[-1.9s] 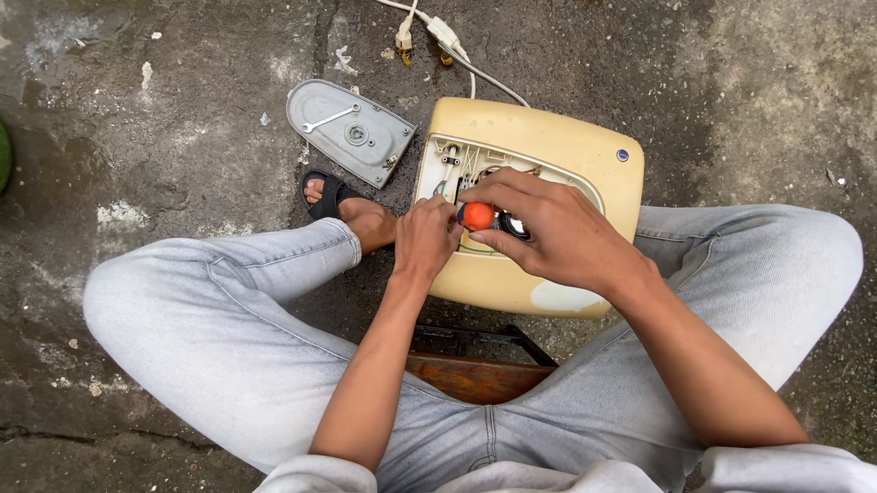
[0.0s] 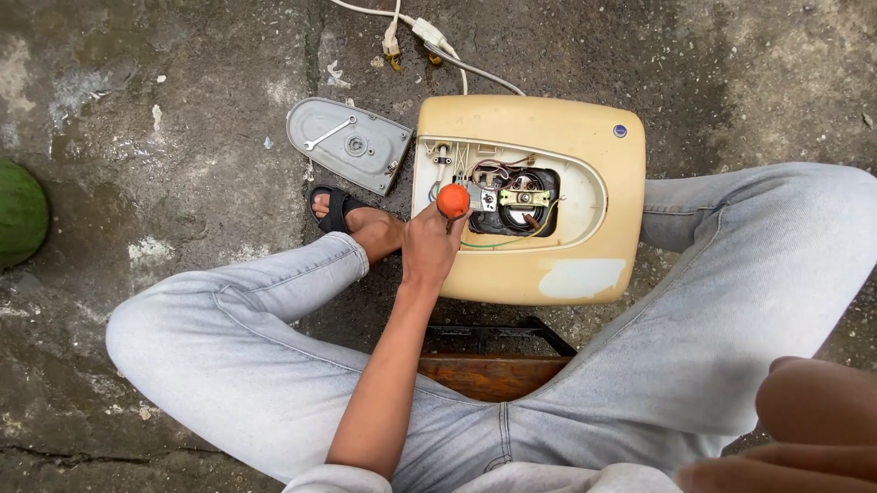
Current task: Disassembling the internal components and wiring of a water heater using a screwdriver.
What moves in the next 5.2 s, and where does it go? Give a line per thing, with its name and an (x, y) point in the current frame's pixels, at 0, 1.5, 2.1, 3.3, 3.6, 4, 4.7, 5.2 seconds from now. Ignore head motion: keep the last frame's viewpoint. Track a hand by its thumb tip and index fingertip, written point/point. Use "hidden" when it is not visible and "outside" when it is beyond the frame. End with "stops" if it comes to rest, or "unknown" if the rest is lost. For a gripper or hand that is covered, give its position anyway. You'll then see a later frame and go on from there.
orange and blue screwdriver: (454, 201) (446, 190) (468, 188) (475, 188) (464, 201) (462, 205) (457, 199) (468, 197)
left hand: (465, 209)/(450, 230) (466, 221)/(454, 215) stops

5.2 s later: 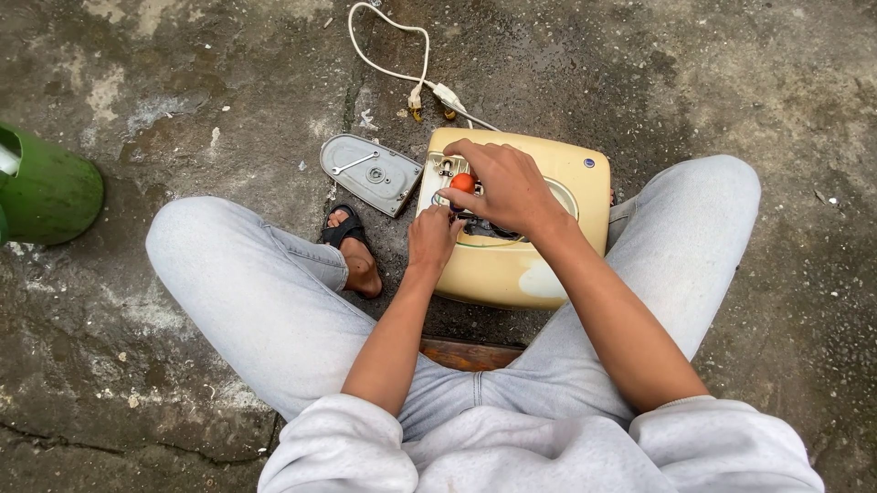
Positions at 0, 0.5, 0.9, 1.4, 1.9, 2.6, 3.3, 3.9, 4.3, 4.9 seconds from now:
right hand: (447, 197)/(448, 157) (441, 196)/(458, 176) (459, 191)/(476, 176) (461, 192)/(455, 164) (443, 185)/(482, 186) (446, 183)/(479, 171) (443, 189)/(482, 171) (448, 200)/(462, 175) (449, 205)/(441, 179) (447, 195)/(451, 152)

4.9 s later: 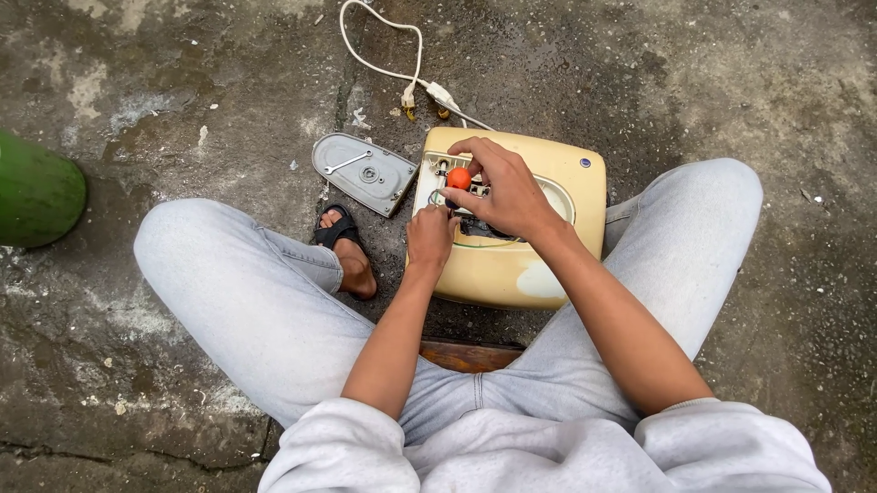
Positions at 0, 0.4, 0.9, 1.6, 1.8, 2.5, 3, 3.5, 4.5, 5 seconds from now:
orange and blue screwdriver: (456, 185) (468, 186) (466, 184) (466, 202) (463, 189) (466, 189) (462, 184) (461, 182) (478, 181) (547, 140)
left hand: (457, 220)/(448, 219) (460, 229)/(448, 218) (459, 228)/(448, 217) (457, 221)/(451, 220) (457, 221)/(449, 219) (462, 221)/(450, 218) (459, 219)/(449, 217) (459, 219)/(450, 217) (467, 218)/(445, 198) (386, 206)/(385, 205)
right hand: (447, 195)/(451, 151) (440, 194)/(454, 174) (456, 197)/(465, 183) (464, 212)/(454, 189) (450, 202)/(453, 161) (449, 192)/(479, 178) (463, 196)/(460, 168) (445, 199)/(468, 166) (464, 198)/(460, 183) (535, 146)/(539, 141)

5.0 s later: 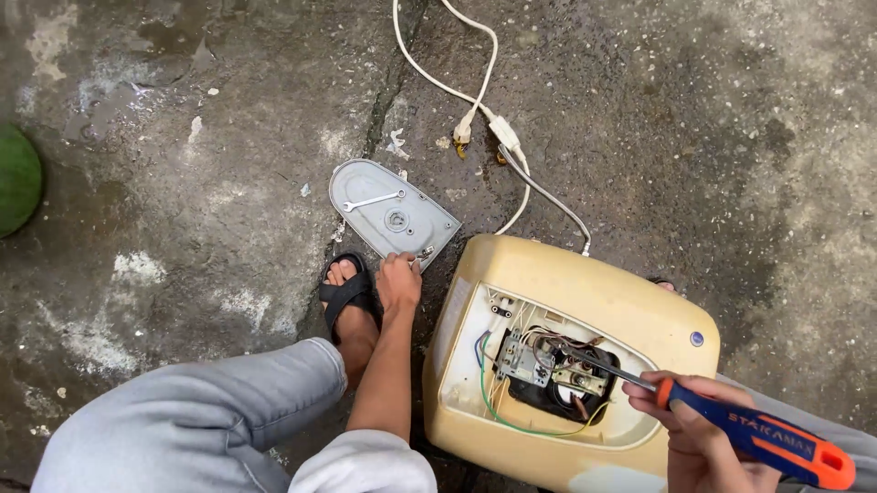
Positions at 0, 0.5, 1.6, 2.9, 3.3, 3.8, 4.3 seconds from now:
orange and blue screwdriver: (702, 404) (712, 395) (834, 445) (693, 455) (693, 443) (675, 433) (677, 416)
small metal screw: hidden hidden hidden (545, 373) (550, 364) (541, 367) (551, 393)
left hand: (415, 266)/(414, 262) (410, 259)/(416, 256) (398, 228)/(396, 225) (540, 376)/(546, 369) (541, 373)/(546, 366) (533, 374)/(539, 367) (539, 365)/(535, 339)
right hand: (680, 407)/(683, 387) (706, 401)/(708, 379) (815, 443)/(816, 415) (655, 453)/(663, 432) (655, 439)/(661, 421) (630, 437)/(635, 408) (656, 418)/(657, 394)

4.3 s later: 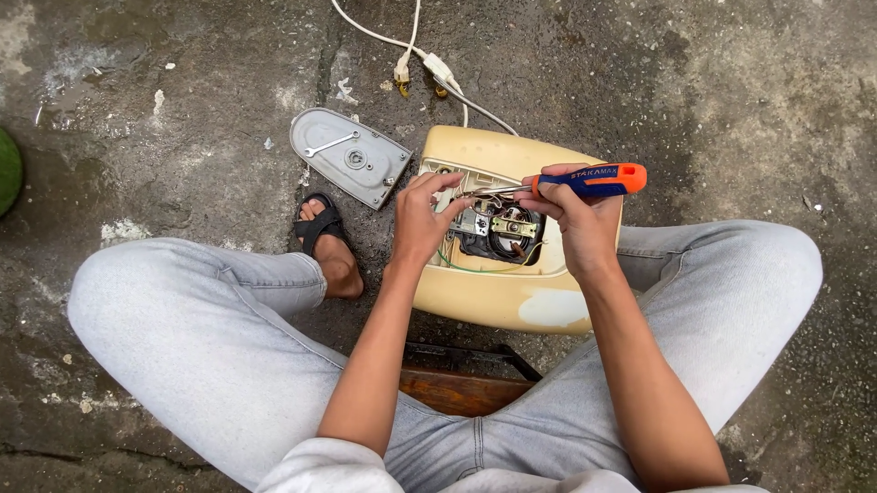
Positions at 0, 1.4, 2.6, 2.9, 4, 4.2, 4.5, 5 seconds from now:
orange and blue screwdriver: (555, 183) (526, 186) (516, 188) (510, 190) (463, 162) (467, 163) (480, 161) (477, 160)
left hand: (468, 203)/(460, 181) (490, 229)/(451, 209) (491, 229)/(450, 207) (491, 229)/(450, 208) (491, 224)/(451, 208) (493, 224)/(451, 208) (492, 226)/(449, 200) (493, 230)/(454, 200)
right hand: (540, 186)/(541, 175) (503, 193)/(507, 179) (491, 197)/(494, 180) (489, 198)/(489, 182) (464, 165)/(454, 129) (477, 157)/(463, 119) (461, 151)/(472, 109) (481, 163)/(470, 132)

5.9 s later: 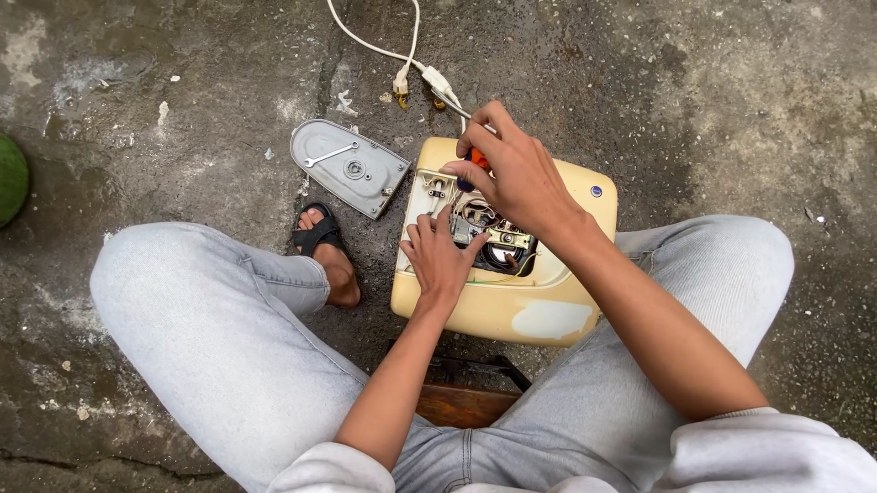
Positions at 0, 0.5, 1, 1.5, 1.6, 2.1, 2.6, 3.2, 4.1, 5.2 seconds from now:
orange and blue screwdriver: (473, 168) (475, 173) (469, 169) (474, 188) (471, 184) (454, 170) (470, 174) (473, 185) (472, 187) (463, 194)
right hand: (451, 163)/(464, 155) (478, 166)/(464, 103) (455, 173)/(471, 143) (457, 187)/(505, 185) (449, 183)/(501, 181) (446, 177)/(438, 140) (440, 180)/(469, 149) (450, 175)/(474, 133) (454, 171)/(483, 137) (433, 206)/(440, 134)

